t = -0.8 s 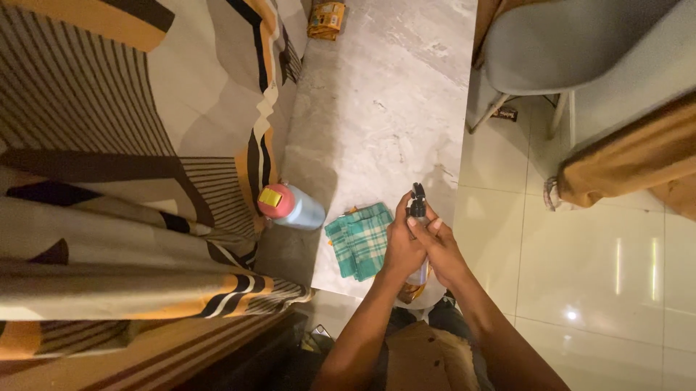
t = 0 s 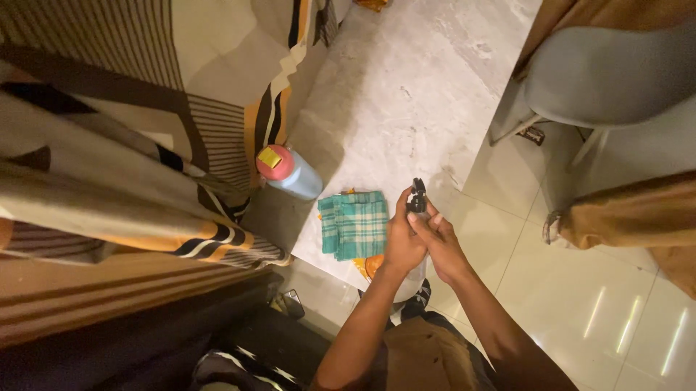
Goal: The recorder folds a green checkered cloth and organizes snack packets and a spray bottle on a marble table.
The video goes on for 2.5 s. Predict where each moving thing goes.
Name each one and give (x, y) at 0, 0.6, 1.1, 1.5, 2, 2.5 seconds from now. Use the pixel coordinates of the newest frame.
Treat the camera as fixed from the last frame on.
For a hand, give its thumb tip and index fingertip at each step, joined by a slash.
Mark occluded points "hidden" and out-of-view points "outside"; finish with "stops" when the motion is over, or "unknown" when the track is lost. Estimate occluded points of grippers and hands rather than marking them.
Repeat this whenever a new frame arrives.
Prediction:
clear spray bottle with black nozzle: (419, 216) (409, 210) (373, 202) (346, 197) (348, 195) (361, 194)
left hand: (440, 217)/(412, 188) (428, 208)/(399, 182) (391, 198)/(360, 175) (360, 192)/(330, 172) (363, 193)/(339, 166) (378, 192)/(352, 167)
right hand: (413, 217)/(416, 194) (404, 211)/(402, 190) (367, 204)/(369, 181) (340, 199)/(346, 177) (341, 196)/(348, 173) (353, 195)/(357, 174)

